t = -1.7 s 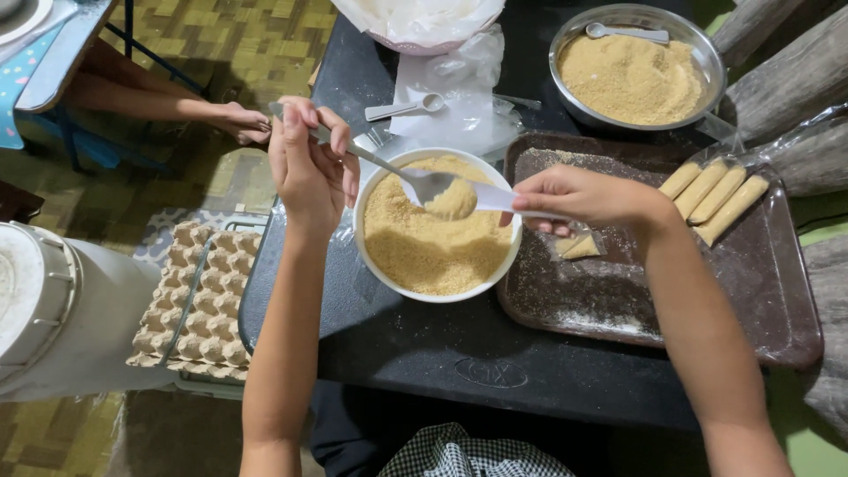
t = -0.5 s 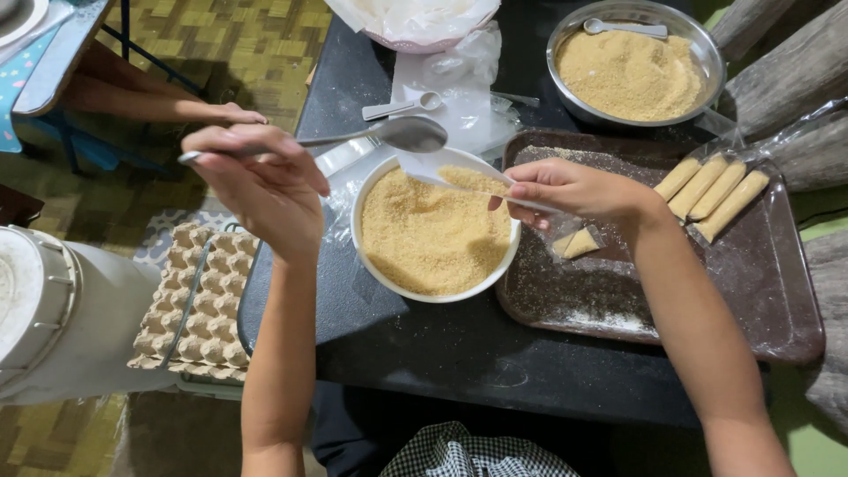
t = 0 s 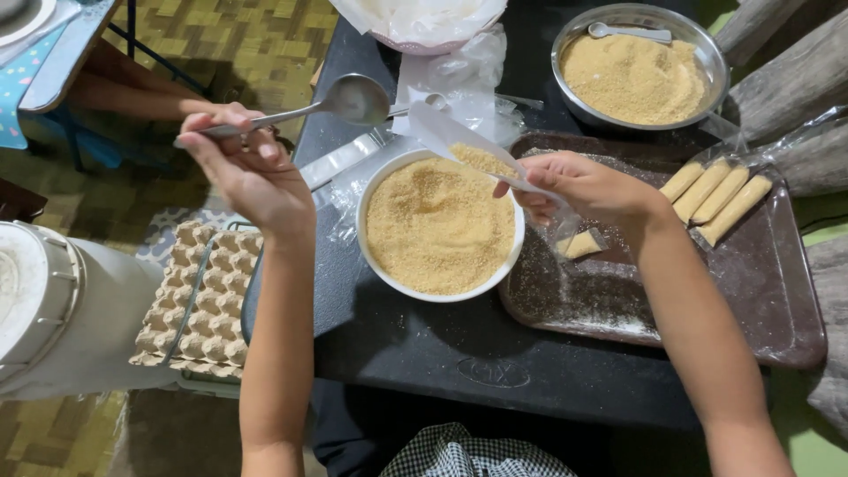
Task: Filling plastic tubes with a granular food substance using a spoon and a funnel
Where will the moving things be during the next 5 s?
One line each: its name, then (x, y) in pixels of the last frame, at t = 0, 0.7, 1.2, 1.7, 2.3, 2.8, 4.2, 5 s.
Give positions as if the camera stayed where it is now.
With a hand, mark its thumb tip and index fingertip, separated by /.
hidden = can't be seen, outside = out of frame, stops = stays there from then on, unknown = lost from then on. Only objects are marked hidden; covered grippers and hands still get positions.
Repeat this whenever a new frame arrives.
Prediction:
large metal spoon: (298, 114) (351, 133) (357, 134) (390, 165) (389, 165) (389, 165) (386, 165) (380, 163)
white paper funnel: (474, 152) (470, 147) (459, 168) (466, 157) (477, 138) (499, 123) (473, 136) (444, 199)
clear plastic tube with granules: (574, 242) (572, 245) (569, 244) (569, 245) (563, 244) (552, 244) (583, 248) (553, 253)
left hand: (183, 142)/(202, 120) (245, 130)/(275, 118) (248, 129)/(279, 118) (301, 125)/(336, 127) (300, 125)/(336, 126) (300, 125)/(336, 126) (301, 126)/(339, 128) (317, 128)/(356, 134)
right hand: (522, 171)/(529, 206) (521, 149)/(514, 200) (504, 187)/(508, 215) (507, 193)/(499, 207) (512, 183)/(495, 200) (522, 183)/(498, 189) (520, 190)/(497, 173) (482, 224)/(479, 224)

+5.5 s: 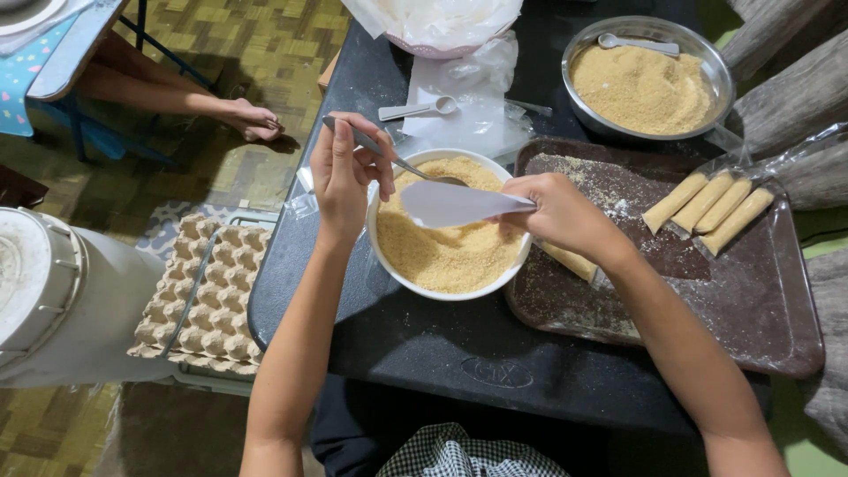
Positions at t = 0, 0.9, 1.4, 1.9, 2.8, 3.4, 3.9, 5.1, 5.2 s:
white paper funnel: (462, 204) (454, 206) (450, 219) (447, 213) (691, 55) (809, 54) (491, 107) (470, 206) (463, 207)
clear plastic tube with granules: (563, 256) (565, 255) (564, 254) (565, 253) (595, 219) (678, 197) (579, 241) (584, 252) (584, 252)
left hand: (333, 124)/(370, 129) (328, 125)/(365, 128) (323, 125)/(359, 126) (319, 124)/(356, 125) (330, 124)/(361, 133) (329, 124)/(360, 133) (356, 150)/(389, 151) (289, 129)/(322, 128) (290, 132)/(323, 128)
right hand: (500, 225)/(490, 224) (501, 221)/(487, 214) (499, 223)/(493, 211) (501, 228)/(486, 199) (673, 93)/(640, 97) (826, 64)/(768, 53) (535, 150)/(508, 158) (511, 219)/(488, 218) (508, 222)/(484, 217)

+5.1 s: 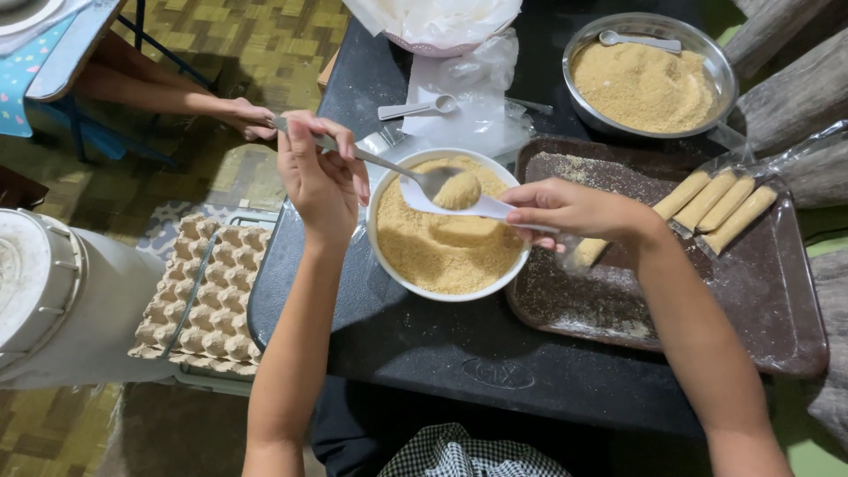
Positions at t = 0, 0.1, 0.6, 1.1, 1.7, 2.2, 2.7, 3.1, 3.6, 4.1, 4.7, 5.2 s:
large metal spoon: (384, 163) (387, 159) (398, 164) (370, 154) (354, 150) (372, 156) (374, 156) (373, 156) (378, 158) stops
white paper funnel: (470, 205) (464, 207) (466, 197) (466, 189) (473, 152) (476, 134) (476, 134) (486, 131) (488, 124) (505, 114) (650, 64) (785, 59)
clear plastic tube with granules: (586, 252) (586, 252) (586, 250) (586, 250) (586, 249) (584, 248) (582, 248) (581, 246) (575, 246) (570, 243) (596, 216) (639, 224)
left hand: (287, 129)/(321, 128) (288, 132)/(321, 128) (304, 149)/(343, 141) (257, 157)/(301, 143) (236, 140)/(268, 131) (266, 132)/(300, 129) (270, 132)/(300, 130) (268, 133)/(299, 129) (273, 131)/(305, 128) (276, 131)/(308, 128) (283, 129)/(317, 134) (298, 124)/(327, 133)
right hand: (512, 219)/(489, 217) (509, 221)/(485, 216) (509, 215)/(484, 209) (511, 212)/(485, 210) (515, 191)/(490, 189) (514, 184)/(491, 183) (516, 185)/(492, 181) (525, 187)/(503, 179) (528, 188)/(506, 179) (536, 184)/(508, 166) (641, 155)/(602, 119) (768, 126)/(723, 79)

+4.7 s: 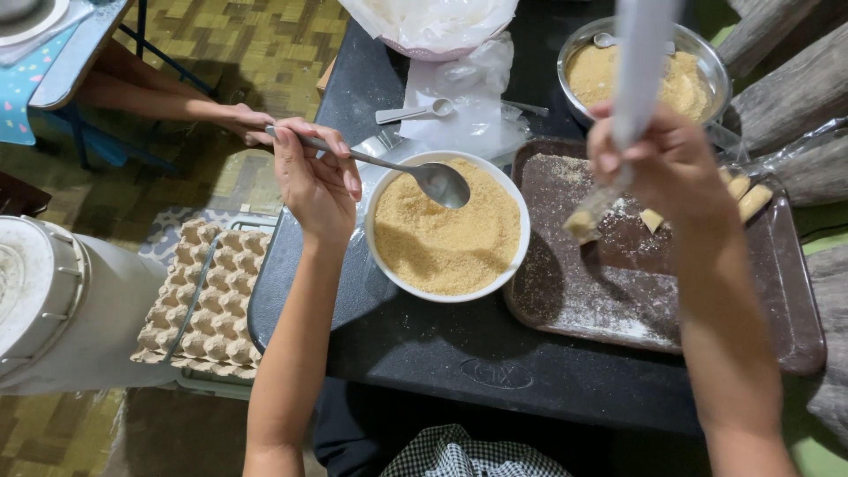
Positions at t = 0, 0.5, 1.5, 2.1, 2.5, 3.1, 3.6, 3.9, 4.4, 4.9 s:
large metal spoon: (376, 162) (381, 160) (420, 198) (404, 191) (380, 175) (401, 178) (401, 182) (362, 163) (353, 153) (374, 155)
white paper funnel: (640, 66) (772, 59) (483, 163) (478, 166) (480, 204) (461, 201) (457, 183) (458, 162) (481, 116) (508, 101)
clear plastic tube with granules: (590, 216) (633, 223) (592, 262) (588, 265) (584, 269) (577, 270) (575, 267) (571, 263) (564, 252) (562, 247)
left hand: (281, 134)/(314, 138) (295, 129)/(324, 138) (369, 151)/(400, 166) (326, 134)/(357, 148) (274, 138)/(310, 146) (306, 170)/(348, 168) (288, 203)/(348, 196) (229, 174)/(273, 168) (236, 156)/(273, 150) (264, 145)/(304, 144)
right hand: (632, 156)/(594, 121) (757, 125)/(713, 79) (523, 195)/(518, 210) (516, 202)/(517, 221) (508, 229)/(498, 241) (503, 229)/(482, 223) (505, 220)/(478, 215) (505, 210)/(483, 209) (525, 184)/(500, 170) (537, 177)/(509, 153)

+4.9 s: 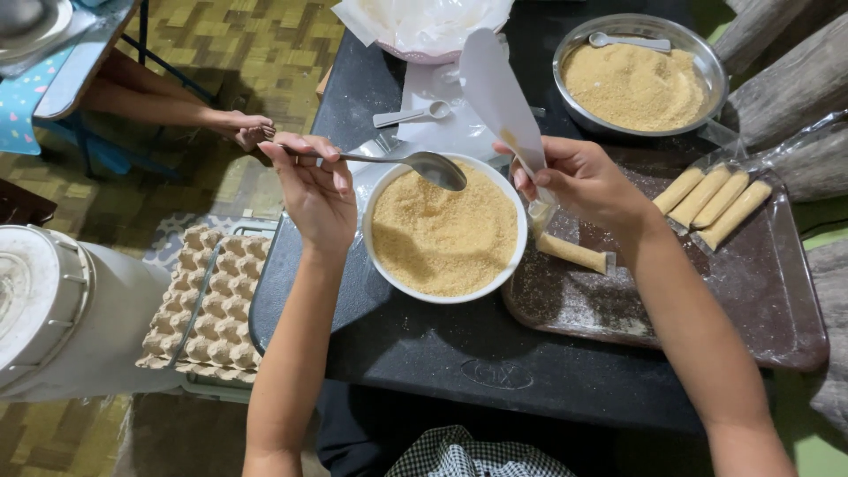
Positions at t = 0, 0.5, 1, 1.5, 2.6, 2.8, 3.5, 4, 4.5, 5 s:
large metal spoon: (371, 159) (376, 158) (386, 159) (402, 160) (401, 161) (401, 164) (419, 193) (394, 197) (395, 209) (395, 209)
white paper funnel: (502, 103) (583, 61) (803, 48) (727, 43) (729, 52) (710, 72) (538, 102) (474, 146) (469, 162) (457, 187)
clear plastic tube with granules: (559, 248) (572, 226) (652, 190) (657, 185) (665, 177) stops
empty clear plastic tube: hidden hidden hidden hidden hidden hidden hidden hidden (352, 305) (379, 300)
left hand: (262, 152)/(302, 150) (274, 146)/(311, 145) (287, 144)/(322, 148) (295, 144)/(331, 148) (299, 141)/(334, 148) (302, 142)/(338, 149) (368, 153)/(399, 180) (371, 182)/(371, 170) (360, 290)/(355, 292) (388, 310)/(383, 321)
right hand: (533, 179)/(505, 155) (591, 156)/(556, 120) (786, 75)/(756, 31) (720, 70)/(731, 41) (710, 104)/(706, 95) (694, 133)/(674, 131) (562, 167)/(546, 165) (499, 191)/(512, 203) (489, 201)/(499, 225) (476, 254)/(480, 268)

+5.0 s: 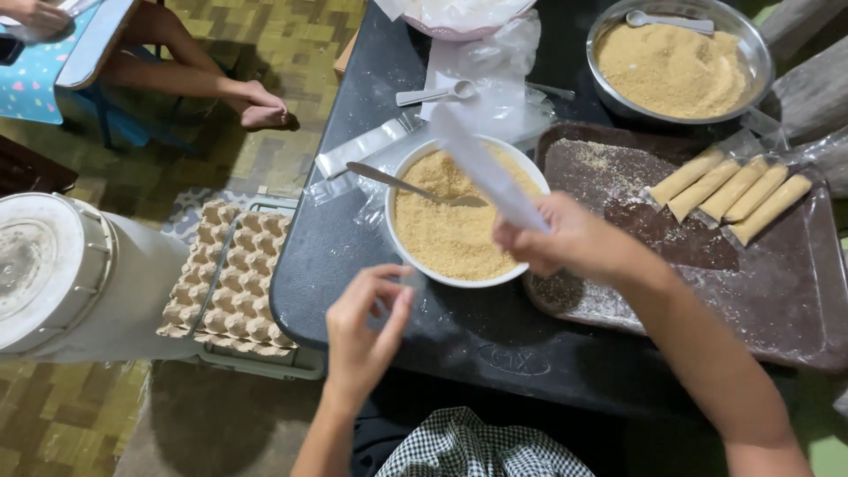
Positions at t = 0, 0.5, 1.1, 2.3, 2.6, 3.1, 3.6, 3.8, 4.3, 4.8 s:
white paper funnel: (485, 170) (437, 239) (546, 206) (581, 70) (567, 106) (490, 22) (486, 18) (485, 23) (488, 33) (479, 33)
empty clear plastic tube: (401, 281) (456, 311) (539, 326) (636, 196) (635, 221) (634, 215) (640, 210) (635, 211) (634, 205) (625, 190)
left hand: (410, 291)/(404, 301) (485, 358)/(480, 360) (573, 396)/(557, 397) (582, 126)/(576, 125) (589, 157)/(595, 95) (551, 66)/(549, 65) (544, 50)/(541, 40) (541, 53)/(540, 41) (544, 57)/(543, 40) (534, 47)/(524, 34)
right hand: (502, 239)/(504, 253) (463, 303)/(436, 293) (538, 293)/(525, 285) (557, 145)/(576, 125) (556, 158)/(555, 153) (562, 140)/(562, 135) (581, 126)/(577, 127) (586, 126)/(580, 125) (593, 112)/(583, 117) (600, 105)/(587, 108)

